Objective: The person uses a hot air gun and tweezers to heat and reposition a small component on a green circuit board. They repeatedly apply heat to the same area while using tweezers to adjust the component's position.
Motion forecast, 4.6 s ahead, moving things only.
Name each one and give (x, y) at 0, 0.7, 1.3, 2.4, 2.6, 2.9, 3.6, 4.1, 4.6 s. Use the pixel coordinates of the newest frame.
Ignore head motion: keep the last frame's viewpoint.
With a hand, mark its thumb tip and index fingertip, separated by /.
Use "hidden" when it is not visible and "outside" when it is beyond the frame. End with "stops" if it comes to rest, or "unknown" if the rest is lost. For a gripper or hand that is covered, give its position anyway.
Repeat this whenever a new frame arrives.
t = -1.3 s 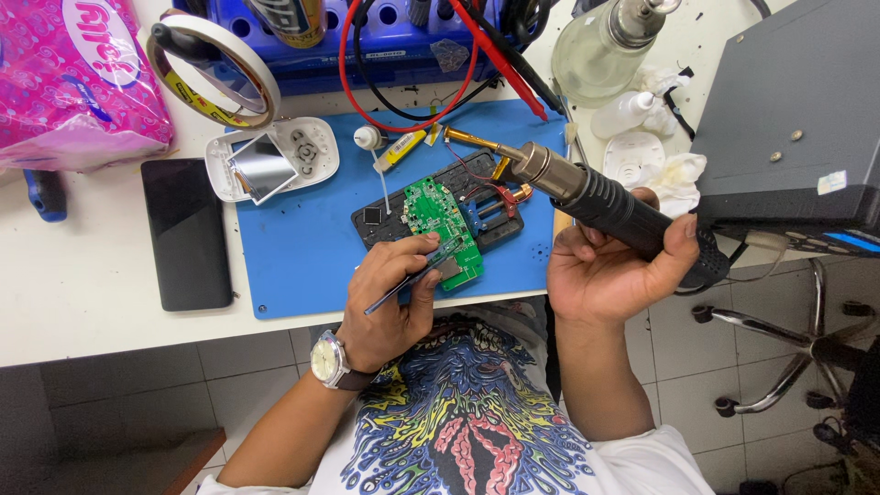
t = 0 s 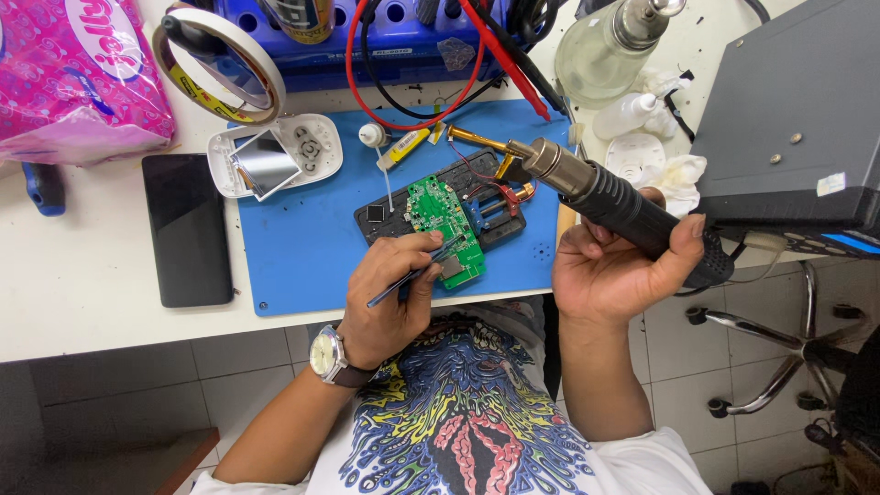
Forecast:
black hot air gun: (623, 210) (624, 213) (694, 224) (669, 178) (665, 186) (667, 187) (672, 182) (670, 182) (678, 179)
blue metal tweezers: (413, 274) (402, 276) (395, 277) (387, 270) (385, 268) (379, 270) (378, 258) (361, 261) (370, 262)
left hand: (438, 263)/(428, 264) (428, 268)/(416, 263) (422, 271)/(413, 264) (414, 264)/(406, 255) (411, 262)/(404, 252) (405, 266)/(395, 254) (403, 253)/(396, 244) (388, 256)/(380, 245) (396, 260)/(389, 247)
right hand: (698, 223)/(641, 204) (691, 232)/(646, 203) (666, 206)/(706, 183) (601, 152)/(624, 154) (592, 159)/(618, 161) (616, 152)/(635, 154) (614, 149)/(634, 153) (613, 151)/(631, 158) (622, 148)/(639, 155)

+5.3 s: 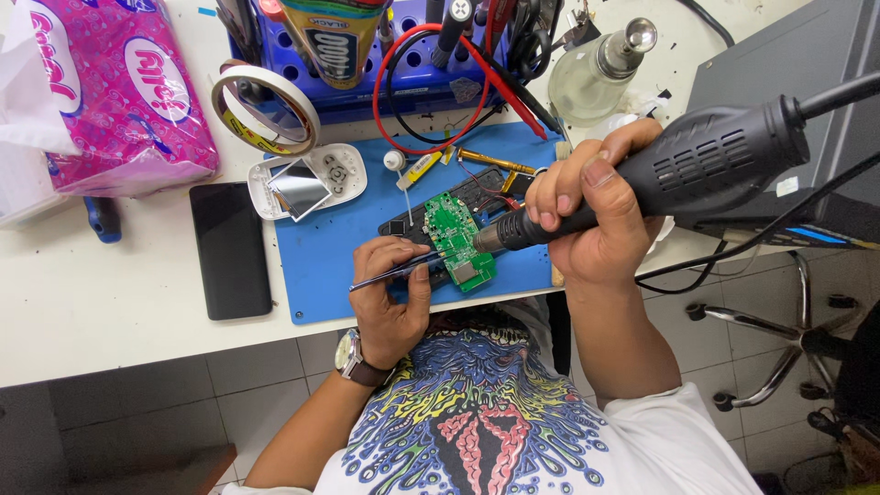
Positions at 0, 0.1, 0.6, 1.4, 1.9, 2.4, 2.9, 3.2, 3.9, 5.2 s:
black hot air gun: (638, 183) (634, 183) (642, 190) (641, 201) stops
blue metal tweezers: (397, 269) (399, 268) (415, 277) (422, 291) (420, 292) (425, 287) stops
left hand: (421, 267)/(414, 256) (423, 264)/(416, 254) (442, 270)/(431, 264) (448, 278)/(442, 271) stops
right hand: (591, 165)/(604, 166) (585, 164)/(601, 163) (596, 167)/(611, 169) (596, 185)/(612, 182) (602, 187)/(621, 186) (612, 181)/(629, 180) (610, 182)/(623, 182) stops

